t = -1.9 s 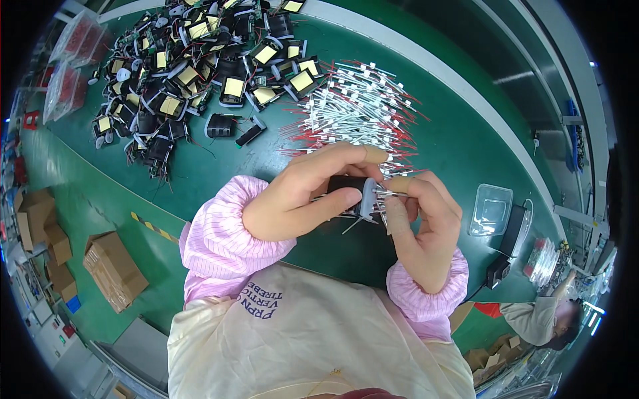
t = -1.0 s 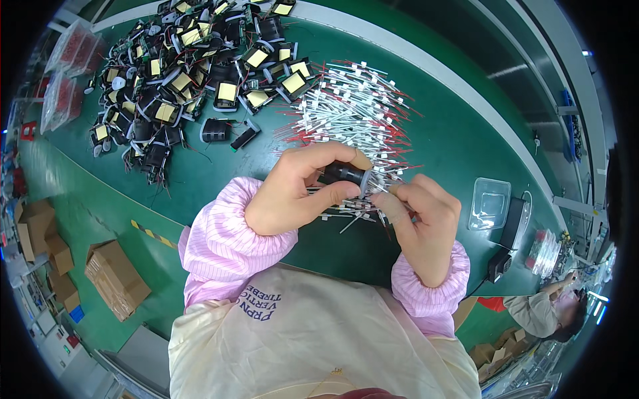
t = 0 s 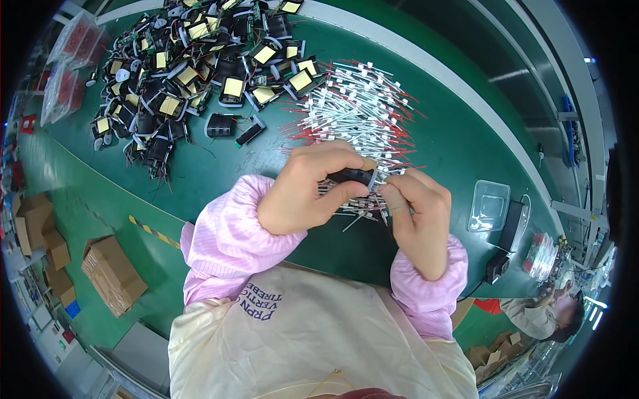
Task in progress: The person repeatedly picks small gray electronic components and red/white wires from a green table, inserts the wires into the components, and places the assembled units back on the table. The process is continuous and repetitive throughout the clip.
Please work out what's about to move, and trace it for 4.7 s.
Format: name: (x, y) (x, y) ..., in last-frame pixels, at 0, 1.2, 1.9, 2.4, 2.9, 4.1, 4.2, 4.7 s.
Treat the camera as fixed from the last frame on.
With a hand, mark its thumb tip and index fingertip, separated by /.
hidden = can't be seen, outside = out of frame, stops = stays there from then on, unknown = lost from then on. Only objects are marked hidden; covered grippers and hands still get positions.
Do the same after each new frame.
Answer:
black component with gray end cap: (354, 178) (474, 59) stops
red and white wire: (382, 184) (468, 66) stops
black component with gray end cap: (221, 125) (220, 130) (224, 112) (349, 165) (347, 159) (346, 160) (351, 154) (371, 177)
red and white wire: hidden hidden (432, 194) (413, 191) (403, 191) (439, 196) (448, 193) (438, 198)
black component with gray end cap: (250, 132) (243, 143) (233, 139) (225, 134) stops
left hand: (354, 193)/(370, 166) (234, 128)/(213, 116) (235, 110)/(214, 59) (364, 205)/(379, 179) (366, 191)/(373, 182) (345, 147)/(354, 120) (355, 158)/(364, 121) (365, 200)/(371, 114)
right hand: (381, 189)/(387, 187) (373, 229)/(367, 222) (421, 195)/(434, 184) (409, 185)/(420, 180) (387, 188)/(400, 187) (400, 192)/(407, 184) (407, 190)/(415, 182) (396, 191)/(405, 184)

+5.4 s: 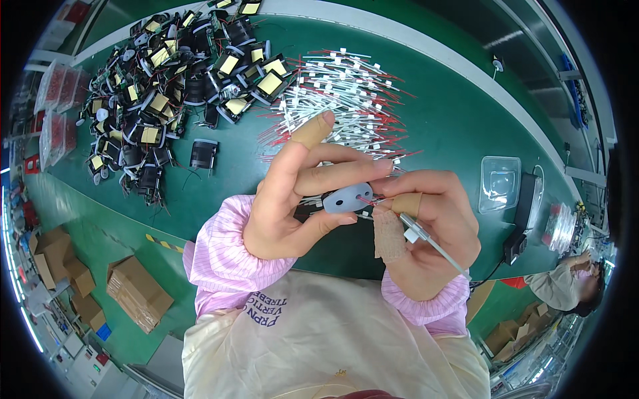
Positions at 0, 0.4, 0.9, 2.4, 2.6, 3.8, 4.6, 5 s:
black component with gray end cap: (345, 199) (343, 201) (340, 201) (340, 197) (339, 195) (340, 208) (344, 145) (417, 2)
red and white wire: (416, 230) (409, 232) (405, 231) (388, 209) (382, 211) (373, 211) (372, 160) (436, 17)
left hand: (358, 228)/(323, 102) (358, 230)/(318, 100) (357, 228)/(318, 100) (358, 219)/(324, 101) (356, 219)/(326, 107) (343, 220)/(355, 188) (306, 166)/(290, 118) (217, 156)/(195, 133)
right hand: (370, 210)/(386, 202) (370, 211)/(384, 198) (369, 209)/(381, 196) (366, 203)/(380, 187) (383, 212)/(388, 197) (372, 214)/(381, 210) (380, 156)/(380, 165) (363, 155)/(359, 142)

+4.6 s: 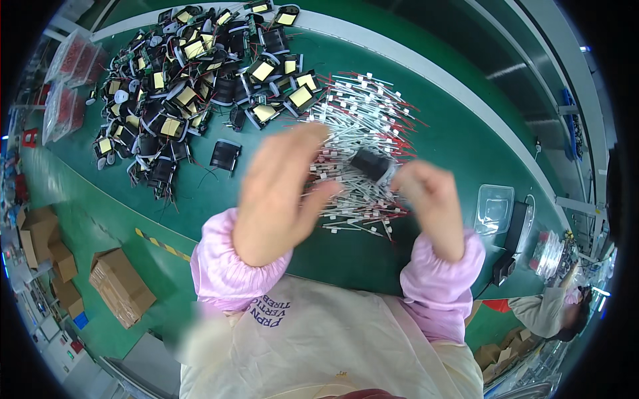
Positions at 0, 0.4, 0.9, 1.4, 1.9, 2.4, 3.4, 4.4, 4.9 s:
black component with gray end cap: (371, 165) (528, 124) stops
red and white wire: (394, 181) (533, 135) stops
black component with gray end cap: (226, 155) (226, 153) (270, 159) (349, 205) (345, 197) (344, 204) (377, 201) (380, 213) (379, 215)
red and white wire: hidden hidden hidden (410, 214) (394, 211) (425, 201) (457, 209) (440, 243) (436, 240)
left hand: (334, 180)/(330, 134) (235, 159)/(216, 133) (259, 184)/(272, 126) (378, 224)/(379, 216) (368, 212)/(368, 205) (368, 214)/(372, 213) (375, 212)/(396, 139) (382, 224)/(392, 129) (375, 220)/(397, 137)
right hand: (397, 177)/(394, 186) (380, 175)/(378, 162) (372, 210)/(370, 206) (394, 222)/(394, 208) (383, 215)/(385, 201) (400, 212)/(404, 196) (412, 206)/(418, 199) (392, 230)/(410, 219) (395, 224)/(408, 213)

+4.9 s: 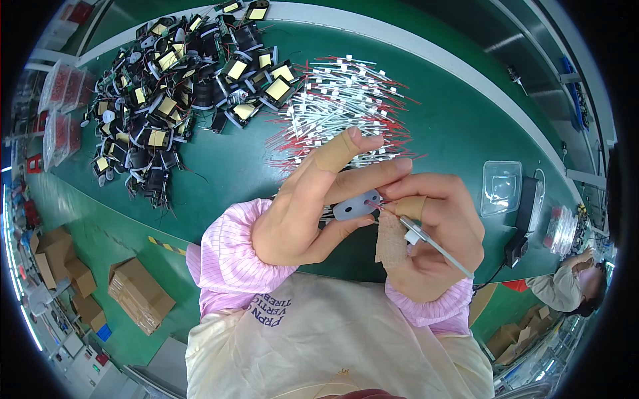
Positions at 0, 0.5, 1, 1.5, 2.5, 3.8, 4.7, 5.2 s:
black component with gray end cap: (355, 205) (355, 207) (354, 195) (351, 195) (340, 206) (484, 63) stops
red and white wire: (415, 232) (409, 234) (388, 213) (373, 186) (368, 207) (467, 49) stops
black component with gray end cap: (219, 121) (219, 121) (219, 121) (219, 121) (219, 121) (221, 115) (312, 197) (313, 207)
red and white wire: hidden hidden hidden hidden hidden hidden (364, 203) (389, 211)
left hand: (361, 209)/(358, 118) (366, 212)/(363, 126) (358, 205)/(362, 121) (351, 205)/(366, 167) (355, 220)/(360, 183) (231, 108)/(222, 89) (337, 214)/(338, 193) (344, 214)/(350, 209)
right hand: (381, 213)/(390, 201) (381, 214)/(390, 206) (384, 217)/(391, 195) (386, 195)/(387, 182) (370, 214)/(378, 203) (341, 231)/(338, 225) (359, 207)/(361, 197) (367, 217)/(372, 206)

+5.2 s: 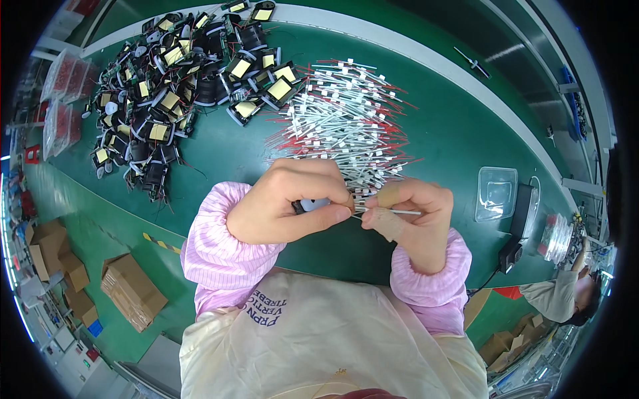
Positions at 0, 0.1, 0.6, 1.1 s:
black component with gray end cap: (310, 204) (306, 201) (308, 199) (311, 186)
red and white wire: (384, 210) (390, 208) (392, 201) (410, 194)
left hand: (341, 212)/(347, 208) (336, 209)/(339, 208) (336, 198)/(340, 196) (335, 193)/(352, 161)
right hand: (362, 216)/(368, 205) (372, 216)/(378, 203) (350, 210)/(354, 194) (369, 195)/(376, 186)

